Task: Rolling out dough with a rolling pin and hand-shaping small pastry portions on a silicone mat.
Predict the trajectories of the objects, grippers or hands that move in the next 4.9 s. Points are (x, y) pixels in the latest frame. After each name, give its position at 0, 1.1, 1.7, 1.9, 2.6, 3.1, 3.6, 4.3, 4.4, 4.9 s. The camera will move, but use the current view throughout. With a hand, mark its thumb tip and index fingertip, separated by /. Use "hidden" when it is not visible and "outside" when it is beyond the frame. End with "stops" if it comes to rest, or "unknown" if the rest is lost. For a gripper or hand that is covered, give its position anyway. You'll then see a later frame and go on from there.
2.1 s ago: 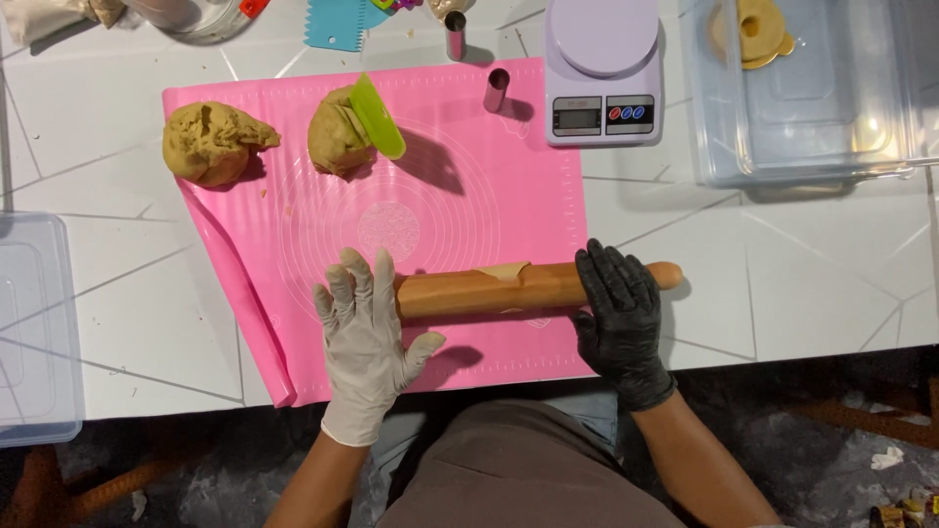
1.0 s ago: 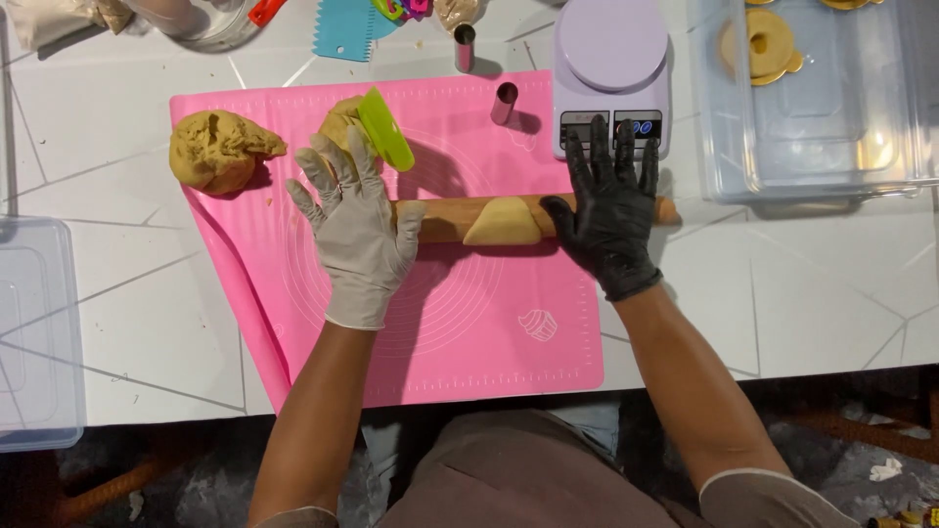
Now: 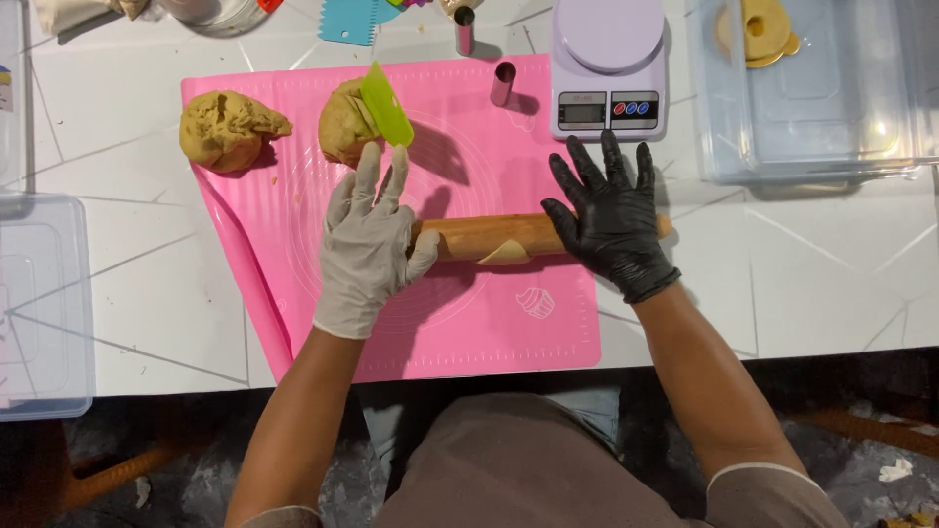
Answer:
wooden rolling pin: (499, 239) (505, 279) (507, 281) (504, 258) (506, 290) (508, 338) (505, 268) (501, 341) (500, 330) (497, 326)
small dough portion: (505, 252) (503, 266) (505, 271) (505, 274) (504, 278) (511, 335) (508, 283) (502, 340) (502, 328) (501, 323)
left hand: (440, 231)/(413, 210) (430, 265)/(424, 221) (439, 281)/(425, 236) (437, 247)/(417, 201) (443, 288)/(426, 237) (445, 362)/(429, 315) (447, 277)/(412, 202) (446, 396)/(424, 323) (445, 387)/(423, 308) (453, 367)/(417, 284)
right hand: (546, 205)/(553, 157) (557, 262)/(564, 221) (562, 273)/(568, 229) (556, 225)/(565, 192) (569, 279)/(570, 245) (581, 355)/(581, 321) (567, 232)/(574, 180) (583, 378)/(580, 333) (583, 362)/(577, 315) (577, 357)/(568, 304)

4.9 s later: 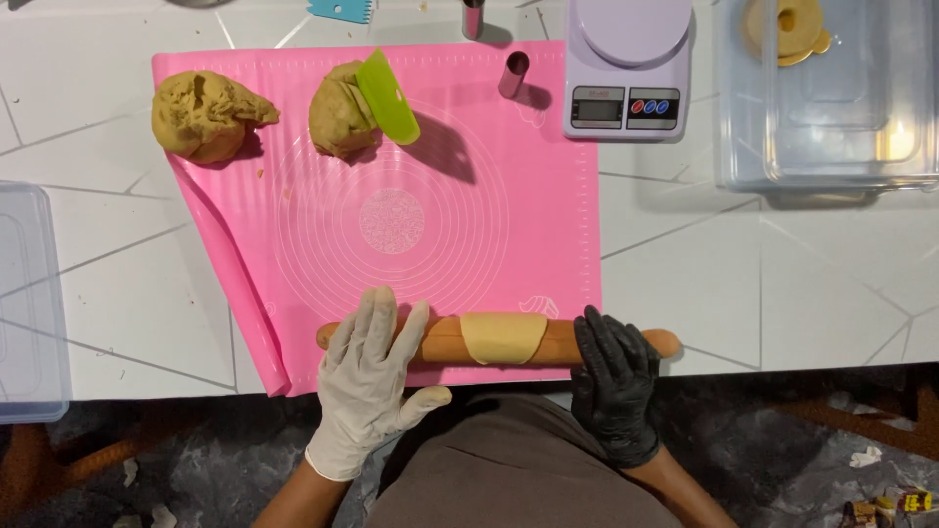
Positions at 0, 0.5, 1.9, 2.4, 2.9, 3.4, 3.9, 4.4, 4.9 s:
wooden rolling pin: (499, 340) (501, 242) (489, 192) (487, 189) (489, 227) (495, 236) (499, 246) stops
small dough portion: (503, 337) (499, 254) (491, 197) (489, 197) (496, 243) (497, 221) (497, 234) stops
left hand: (452, 385)/(415, 298) (432, 215)/(347, 137) (424, 138)/(332, 68) (427, 141)/(333, 68) (441, 229)/(354, 147) (449, 247)/(350, 172) (440, 243)/(372, 180) (438, 262)/(390, 202) (444, 241)/(414, 241)
right hand: (580, 371)/(572, 315) (560, 193)/(599, 117) (541, 113)/(588, 31) (527, 132)/(572, 51) (536, 210)/(566, 147) (540, 224)/(569, 165) (543, 250)/(563, 190) (547, 256)/(557, 201) (545, 203)/(574, 151)

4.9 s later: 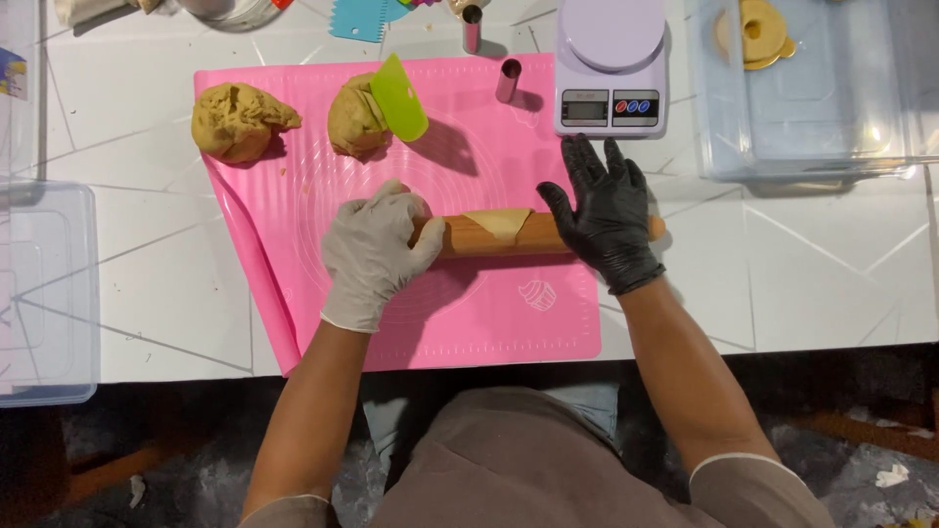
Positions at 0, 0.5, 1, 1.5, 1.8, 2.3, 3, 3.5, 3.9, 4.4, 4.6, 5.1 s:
wooden rolling pin: (499, 233) (494, 255) (500, 283) (497, 273) (490, 244) (493, 252) (492, 224) (491, 236) (494, 261) (483, 225) stops
small dough portion: (499, 224) (495, 251) (503, 282) (498, 271) (491, 238) (492, 248) (489, 215) (489, 230) (495, 259) (488, 218) stops
left hand: (447, 222)/(420, 224) (431, 244)/(418, 201) (433, 299)/(426, 249) (452, 280)/(421, 222) (447, 235)/(419, 189) (452, 262)/(431, 203) (445, 222)/(426, 167) (450, 242)/(421, 176) (462, 311)/(431, 218) (441, 207)/(423, 161) (444, 213)/(425, 164) (452, 219)/(425, 164)
right hand: (539, 190)/(564, 144) (545, 222)/(555, 178) (547, 275)/(559, 223) (526, 270)/(538, 211) (516, 214)/(532, 159) (520, 240)/(522, 188) (514, 197)/(524, 151) (515, 214)/(523, 162) (518, 266)/(528, 205) (494, 253)/(492, 173) (487, 255)/(472, 166) (483, 235)/(468, 169)

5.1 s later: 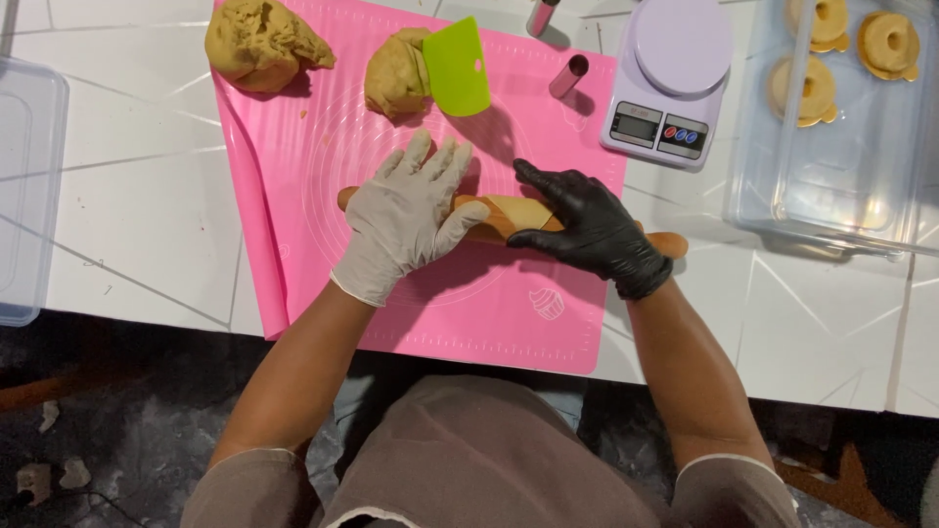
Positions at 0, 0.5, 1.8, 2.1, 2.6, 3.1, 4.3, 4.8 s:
wooden rolling pin: (511, 221) (510, 224) (511, 224) (512, 223) (514, 229) (515, 237) (521, 273) (517, 287)
left hand: (485, 210)/(465, 145) (481, 207)/(466, 143) (483, 209)/(469, 146) (481, 213)/(469, 148) (482, 226)/(468, 157) (479, 235)/(470, 182) (494, 305)/(500, 238) (481, 315)/(492, 269)
right hand: (513, 234)/(515, 163) (515, 244)/(509, 186) (532, 203)/(518, 183) (504, 224)/(507, 190) (516, 203)/(507, 188) (525, 189)/(516, 183) (535, 239)/(516, 177) (545, 211)/(542, 160)

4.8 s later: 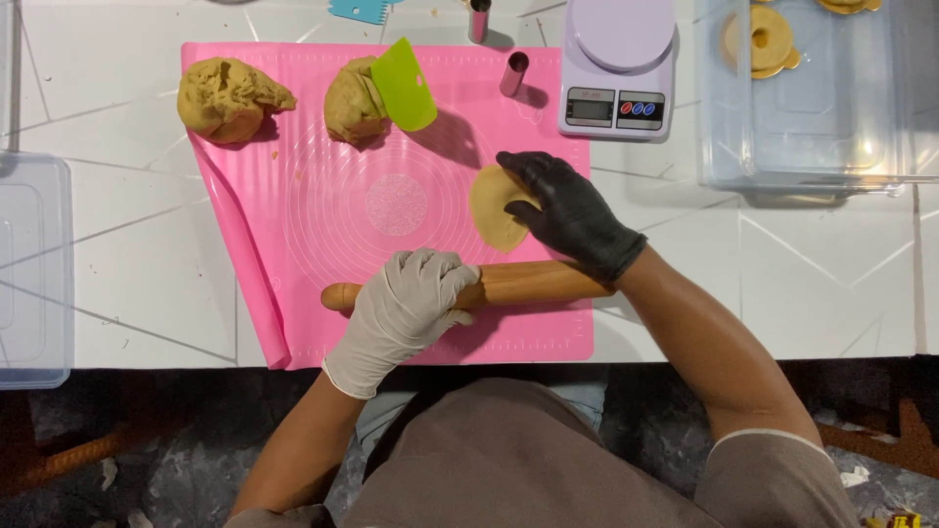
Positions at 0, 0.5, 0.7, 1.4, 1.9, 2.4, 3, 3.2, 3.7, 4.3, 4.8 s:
wooden rolling pin: (496, 286) (493, 263) (493, 268) (494, 271) (353, 176) (289, 143) (298, 155) stops
small dough portion: (500, 207) (504, 200) (503, 203) (506, 207) (512, 206) (508, 207) (489, 247) (499, 269) (512, 231) (499, 254) (494, 250)
left hand: (470, 318)/(470, 273) (473, 284)/(465, 236) (463, 289)/(469, 233) (459, 294)/(458, 237) (369, 276)/(301, 221) (321, 185)/(289, 207) (335, 218)/(240, 175) (406, 257)/(385, 215) (482, 232)/(493, 208) (489, 290)/(498, 282) (488, 294)/(498, 272)
right hand: (514, 209)/(500, 160) (545, 234)/(541, 201) (516, 200)/(521, 152) (531, 197)/(515, 169) (540, 199)/(531, 167) (522, 201)/(523, 170) (510, 261)/(496, 253) (516, 291)/(507, 282) (530, 238)/(526, 227) (512, 291)/(508, 276) (493, 298)/(499, 254)

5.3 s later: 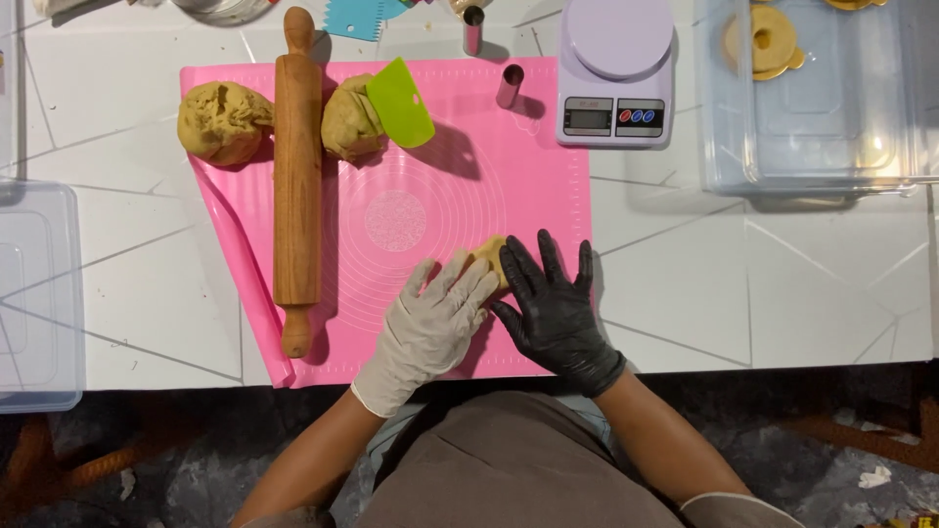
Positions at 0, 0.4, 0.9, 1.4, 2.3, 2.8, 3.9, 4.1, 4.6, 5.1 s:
small dough portion: (491, 260) (490, 255) (494, 241) (506, 281) (492, 259) (508, 266) (501, 253) (497, 251) (487, 258) (489, 263)
left hand: (483, 306)/(496, 274) (483, 281)/(496, 262) (475, 262)/(486, 236) (499, 291)/(494, 265) (434, 255)/(440, 239) (451, 262)/(454, 240) (489, 265)/(476, 226) (509, 271)/(499, 225) (493, 225)/(503, 194) (496, 235)/(504, 197)
right hand: (491, 305)/(503, 253) (486, 302)/(498, 249) (500, 270)/(499, 224) (520, 292)/(514, 260) (459, 289)/(479, 205) (518, 279)/(515, 235) (510, 256)/(503, 237) (507, 264)/(498, 231) (496, 269)/(492, 253) (493, 265)/(495, 245)

